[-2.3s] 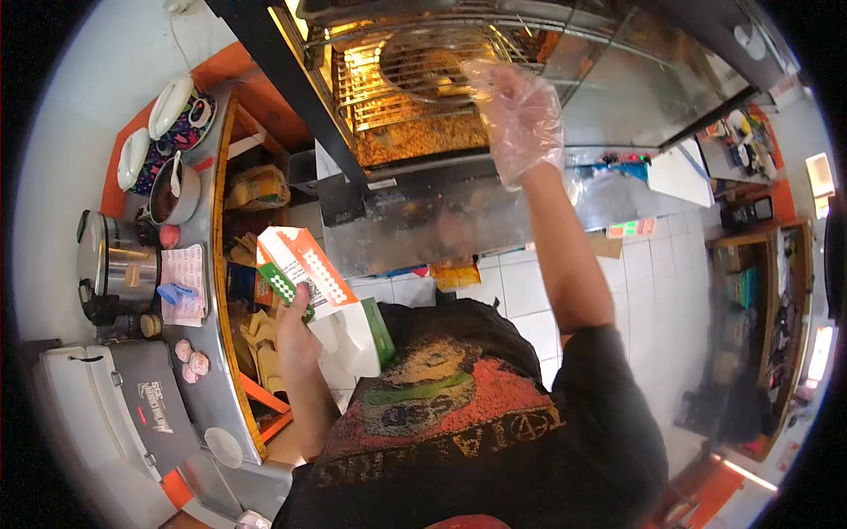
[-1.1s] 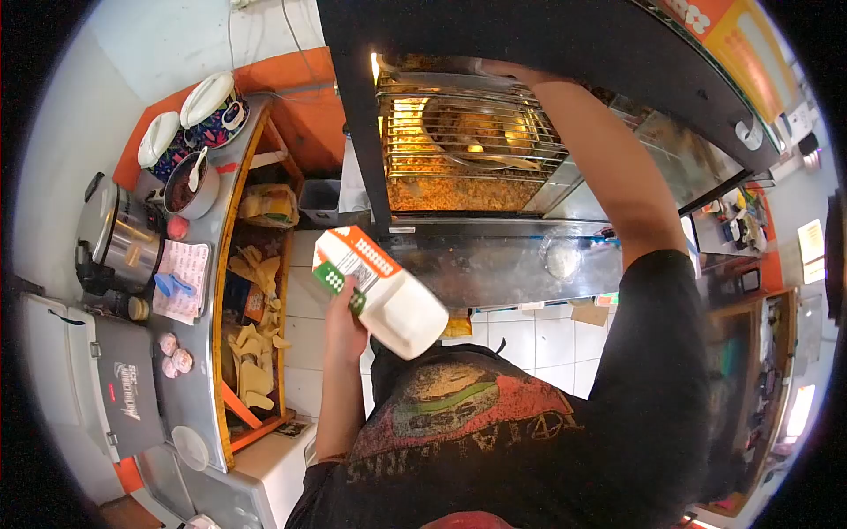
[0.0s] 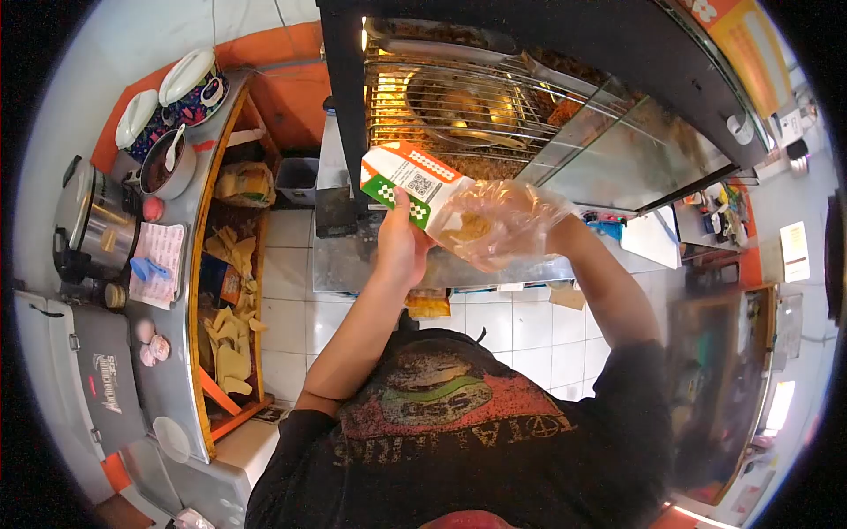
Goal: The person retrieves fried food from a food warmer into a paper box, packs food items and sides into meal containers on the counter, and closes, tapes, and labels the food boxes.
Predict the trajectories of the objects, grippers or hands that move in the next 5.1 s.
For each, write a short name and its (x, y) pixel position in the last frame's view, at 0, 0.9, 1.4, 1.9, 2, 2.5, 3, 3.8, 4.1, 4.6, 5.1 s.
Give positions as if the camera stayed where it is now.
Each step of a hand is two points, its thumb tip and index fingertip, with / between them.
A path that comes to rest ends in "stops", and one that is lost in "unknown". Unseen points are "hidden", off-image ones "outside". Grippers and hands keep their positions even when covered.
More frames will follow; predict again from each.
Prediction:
orange, white and green paper box: (443, 205) (423, 224) (438, 220) (435, 225) (431, 225) (430, 223) (436, 220) (382, 255) (425, 264) (501, 280) (603, 365)
handful of fried food pieces: (470, 225) (448, 247) (464, 245) (462, 246) (460, 247) (461, 237) (452, 236) (404, 264) (441, 279) (504, 302) (588, 379)
handful of fried food pieces: hidden hidden hidden hidden hidden (467, 167) (470, 226) hidden hidden hidden hidden
left hand: (400, 187)/(425, 182) (388, 228)/(410, 222) (395, 211)/(421, 207) (398, 210)/(420, 203) (401, 208)/(424, 200) (401, 201)/(423, 191) (401, 214)/(424, 206) (350, 263)/(359, 247) unknown
right hand: (475, 243)/(458, 213) outside outside (479, 14)/outside (475, 26)/(474, 8) (468, 196)/(465, 182) (489, 252)/(474, 240) (448, 177)/(457, 181) (431, 248)/(430, 237) (519, 318)/(524, 302) (591, 395)/(596, 385)

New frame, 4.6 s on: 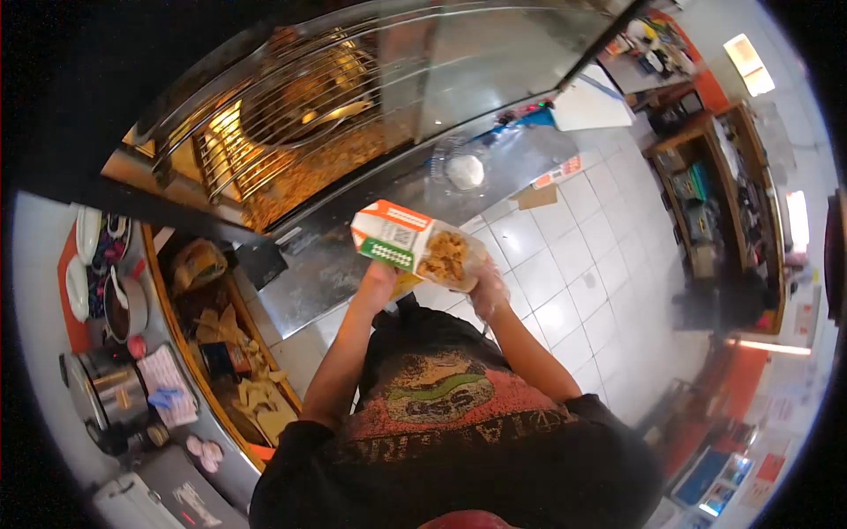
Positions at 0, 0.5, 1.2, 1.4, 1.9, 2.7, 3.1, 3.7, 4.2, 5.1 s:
orange, white and green paper box: (418, 246) (564, 264) (637, 176) (656, 137) (636, 70) (617, 68) (626, 69) stops
handful of fried food pieces: (441, 261) (578, 282) (651, 186) (667, 145) (647, 75) (630, 64) (637, 64) stops
rice ball on clear plastic: (463, 171) (471, 170) (576, 141) (632, 110) (641, 67) hidden hidden hidden hidden hidden
white paper receipt: hidden hidden (613, 32) (613, 32) (613, 32) (613, 32) (613, 32) (613, 32) (613, 32) (638, 30)
left hand: (369, 250)/(392, 233) (482, 174)/(465, 179) (574, 153)/(564, 147) (631, 112)/(619, 105) (644, 70)/(631, 64) (639, 71)/(628, 67) (631, 72)/(622, 68) (623, 67)/(619, 67) (628, 33)/(624, 33) (639, 21)/(638, 23)
right hand: (470, 265)/(470, 242) (596, 294)/(597, 281) (664, 197)/(660, 190) (679, 155)/(674, 150) (656, 81)/(651, 76) (635, 62)/(628, 59) (642, 61)/(635, 60) (645, 65)/(640, 64) (648, 57)/(647, 55) (657, 61)/(654, 57)

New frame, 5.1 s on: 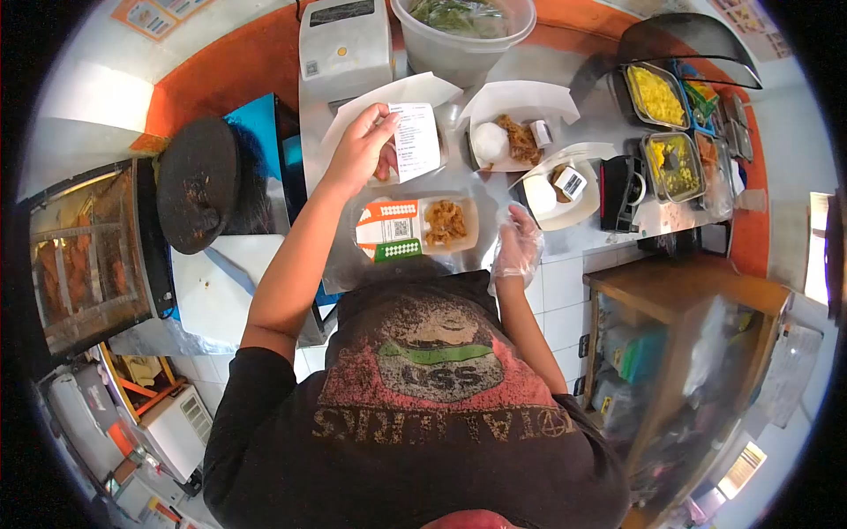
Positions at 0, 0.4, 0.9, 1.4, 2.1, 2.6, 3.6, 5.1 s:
white paper receipt: (416, 140) (415, 142) (413, 144) (402, 139) (395, 132) stops
white paper receipt: (569, 183) (569, 183) (569, 183) (569, 183) (569, 183) (569, 183) (569, 183) (595, 227)
black tape dispenser: (622, 193) (622, 193) (622, 193) (622, 193) (622, 193) (622, 193) (621, 193) (616, 112)
left hand: (395, 118)/(395, 125) (396, 119)/(398, 127) (398, 123)/(399, 132) (398, 121)/(396, 126) (442, 224)/(448, 206) (447, 238)/(442, 236) (624, 68)/(627, 44) (586, 217)/(588, 210)
right hand: (503, 226)/(510, 207) (505, 231)/(512, 213) (506, 233)/(514, 216) (506, 235)/(515, 217) (466, 244)/(441, 222) (485, 280)/(461, 240) (619, 226)/(641, 222) (604, 237)/(608, 211)

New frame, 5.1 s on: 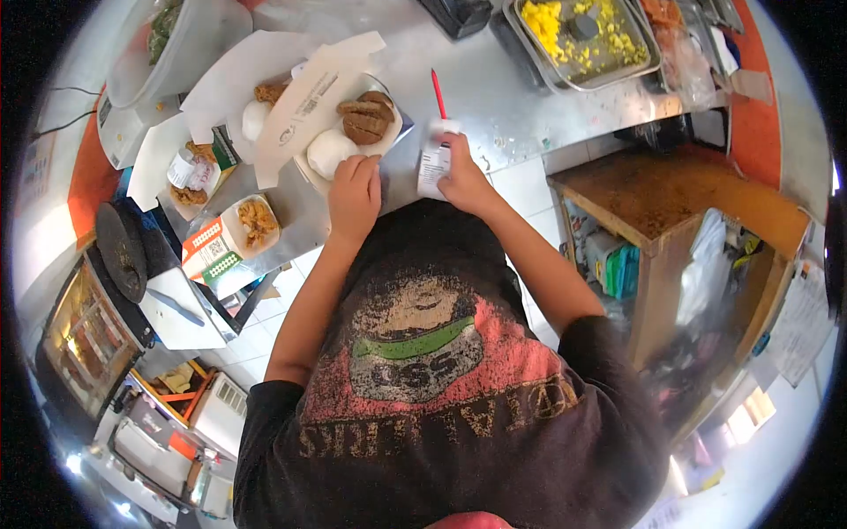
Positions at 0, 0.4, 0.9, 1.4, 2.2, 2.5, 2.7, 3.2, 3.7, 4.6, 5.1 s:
white paper receipt: (435, 161) (414, 170) (422, 162) stops
orange Mang Katsu meal box: (341, 130) (348, 134) (345, 134) (345, 134) (345, 134) (345, 134) (345, 134) (345, 134) (345, 134) (352, 141) (352, 144)
red pen: (438, 95) (438, 95) (435, 117) (444, 126) stops
clear packet of brown sauce: hidden hidden hidden hidden (719, 78) (719, 78) (722, 78) (746, 59) (408, 120) (375, 136) hidden
small packet of greens: hidden hidden hidden hidden (131, 19) (248, 92) (332, 134) hidden hidden hidden hidden
left hand: (376, 170)/(378, 159) (384, 174)/(390, 158) (322, 137)/(312, 117) (181, 13)/(175, 8) (128, 27)/(126, 34) (245, 109)/(238, 107) (348, 150)/(343, 145) (320, 161)/(309, 150) (274, 173)/(259, 164) (315, 176)/(313, 178) (295, 200)/(290, 199)
right hand: (447, 175)/(442, 137) (419, 161)/(426, 131) (457, 156)/(455, 143) (534, 178)/(534, 167) (715, 135)/(716, 130) (726, 91)/(731, 101) (725, 83)/(729, 93) (752, 67)/(748, 68) (444, 89)/(431, 96) (393, 106)/(396, 93) (406, 107)/(404, 92)

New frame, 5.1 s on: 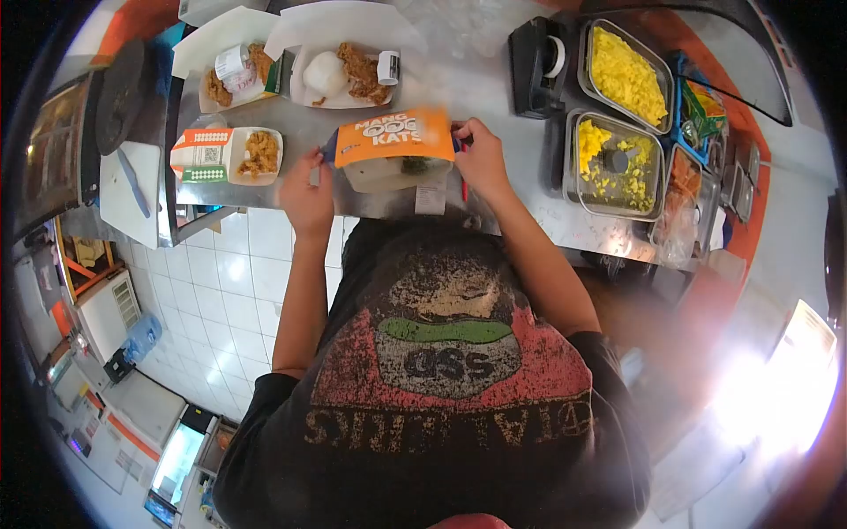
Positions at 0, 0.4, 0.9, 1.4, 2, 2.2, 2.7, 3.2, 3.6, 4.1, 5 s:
white paper receipt: (430, 198) (430, 198) (430, 198) (430, 198) (430, 198) (430, 198) (430, 198) (430, 198) (430, 198) (430, 198) (456, 196)
orange Mang Katsu meal box: (394, 148) (396, 146) (395, 149) (399, 146) (409, 146) (411, 146) (413, 146) (420, 136) (427, 129) (381, 154) (376, 174)
strip of clear tape: hidden hidden hidden hidden hidden hidden (569, 95) (509, 129) (443, 152) hidden hidden
strip of clear tape: hidden hidden hidden hidden hidden hidden hidden hidden hidden (554, 90) (513, 160)
left hand: (319, 162)/(316, 158) (351, 177)/(344, 173) (354, 182)/(347, 144) (369, 186)/(352, 146) (402, 181)/(405, 137) (403, 179)/(413, 129) (405, 179)/(417, 129) (418, 173)/(403, 108) (435, 163)/(401, 97) (383, 189)/(362, 131) (449, 209)/(430, 214)
right hand: (454, 146)/(461, 135) (451, 149)/(455, 139) (448, 166)/(442, 126) (435, 179)/(438, 136) (442, 179)/(437, 161) (480, 150)/(474, 134) (572, 95)/(581, 92) (516, 127)/(513, 125) (441, 154)/(465, 149) (556, 93)/(572, 94) (519, 160)/(519, 161)

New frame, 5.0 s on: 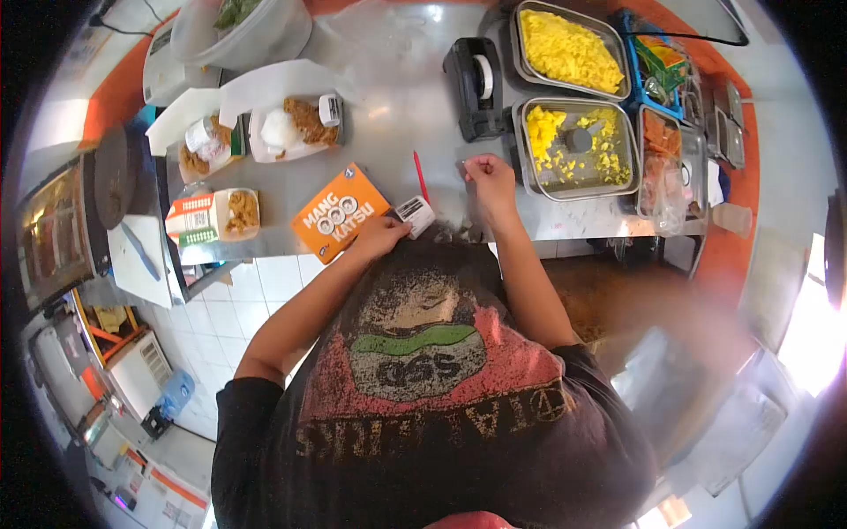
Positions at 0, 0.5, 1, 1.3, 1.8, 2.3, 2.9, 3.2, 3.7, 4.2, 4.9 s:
white paper receipt: (414, 216) (359, 230) (321, 231) (315, 228) (539, 320) (571, 383) (599, 445) hidden hidden hidden hidden
white paper receipt: (330, 110) (330, 110) (330, 110) (330, 110) (330, 110) (329, 99) (392, 210) (325, 239) (306, 168) (364, 184) (366, 175)
orange Mang Katsu meal box: (341, 213) (341, 213) (338, 213) (346, 205) (551, 303) (589, 398) (588, 403) (588, 403) (588, 403) (588, 403) hidden
white box of chicken and rice: (294, 116) (294, 116) (294, 116) (294, 116) (294, 116) (294, 116) (294, 116) (294, 116) (288, 121) (319, 136) (321, 138)
strip of clear tape: (463, 168) (413, 180) (350, 192) hidden hidden hidden hidden hidden hidden hidden hidden
left hand: (412, 229)/(400, 236) (362, 223)/(354, 210) (331, 232)/(316, 209) (347, 244)/(338, 209) (361, 145)/(342, 133) (336, 107)/(320, 115) (373, 198)/(373, 181) (311, 201)/(306, 186) (309, 162)/(305, 147) (330, 175)/(334, 168) (219, 16)/(218, 9)
right hand: (469, 166)/(469, 167) (428, 175)/(428, 173) (353, 205)/(361, 185) (398, 198)/(408, 187) (553, 317)/(553, 297) (596, 402)/(591, 394) (582, 288)/(595, 277) (341, 277)/(361, 222) (318, 205)/(311, 138) (371, 190)/(374, 156) (450, 214)/(457, 199)

